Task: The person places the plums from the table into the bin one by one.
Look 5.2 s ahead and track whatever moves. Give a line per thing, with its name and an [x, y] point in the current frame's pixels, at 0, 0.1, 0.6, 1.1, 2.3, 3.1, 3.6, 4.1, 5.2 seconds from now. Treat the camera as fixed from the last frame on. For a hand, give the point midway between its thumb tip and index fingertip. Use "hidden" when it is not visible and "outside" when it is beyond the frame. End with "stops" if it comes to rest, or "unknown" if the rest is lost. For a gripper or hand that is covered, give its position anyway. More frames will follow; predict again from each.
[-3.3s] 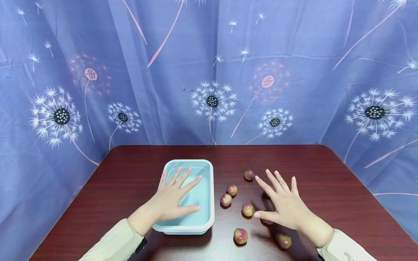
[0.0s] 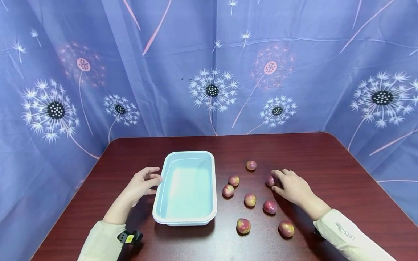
purple-red plum: [271, 181] [271, 181] [271, 181] [273, 179] [267, 172] [253, 164] [243, 161] [228, 161] [197, 182]
right hand: [275, 180] [275, 180] [274, 180] [276, 179] [270, 172] [256, 164] [246, 161] [231, 161] [199, 183]

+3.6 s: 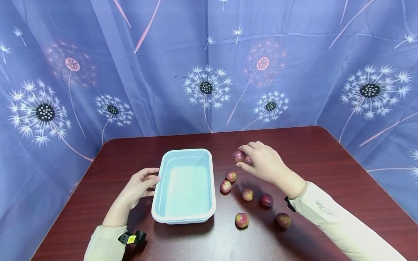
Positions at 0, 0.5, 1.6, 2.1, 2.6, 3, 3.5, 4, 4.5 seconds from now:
purple-red plum: [239, 157] [224, 157] [194, 179] [187, 189] [189, 196] [189, 198] stops
right hand: [242, 157] [227, 158] [197, 180] [191, 191] [193, 199] [193, 201] [187, 196] [192, 181] [207, 167]

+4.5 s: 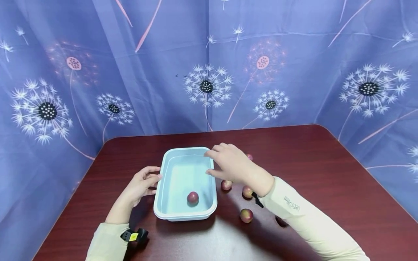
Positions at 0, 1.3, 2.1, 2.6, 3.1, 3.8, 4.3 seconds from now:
dark red plum: [266, 196] [266, 196] [266, 196] [266, 196] [266, 195] [263, 188] [259, 182]
right hand: [208, 165] [256, 167] [265, 187] [266, 193] [269, 197] [265, 191] [261, 186]

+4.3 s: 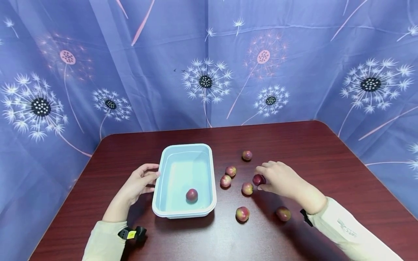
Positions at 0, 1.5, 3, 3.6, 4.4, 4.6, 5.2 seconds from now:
dark red plum: [259, 180] [216, 168] [195, 179] [203, 169] stops
right hand: [261, 184] [218, 170] [197, 182] [194, 180] [200, 167] [203, 163] [220, 158]

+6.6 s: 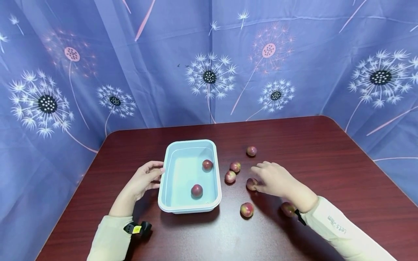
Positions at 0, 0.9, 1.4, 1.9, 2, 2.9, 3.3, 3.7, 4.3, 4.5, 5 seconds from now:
yellow-red plum: [251, 184] [251, 186] [251, 183] [248, 171] [247, 170] [223, 160] [211, 164] [205, 171] [204, 175] [205, 178] [209, 182]
right hand: [257, 181] [255, 188] [255, 185] [251, 174] [250, 173] [225, 163] [213, 166] [208, 173] stops

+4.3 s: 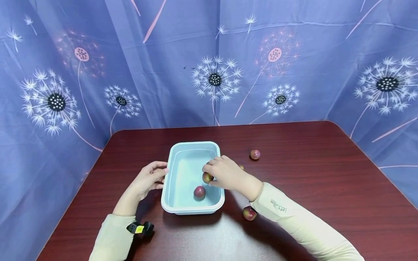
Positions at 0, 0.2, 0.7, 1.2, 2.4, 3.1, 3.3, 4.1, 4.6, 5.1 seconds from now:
yellow-red plum: [208, 177] [208, 180] [212, 184] stops
red and green plum: [250, 213] [250, 213] [250, 213] [250, 213] [250, 213] [250, 213] [250, 213] [250, 212] [252, 208] [250, 197]
right hand: [210, 179] [210, 179] [209, 176] [216, 172] [243, 186] [250, 206] [250, 209] [254, 218] [254, 213] [253, 202]

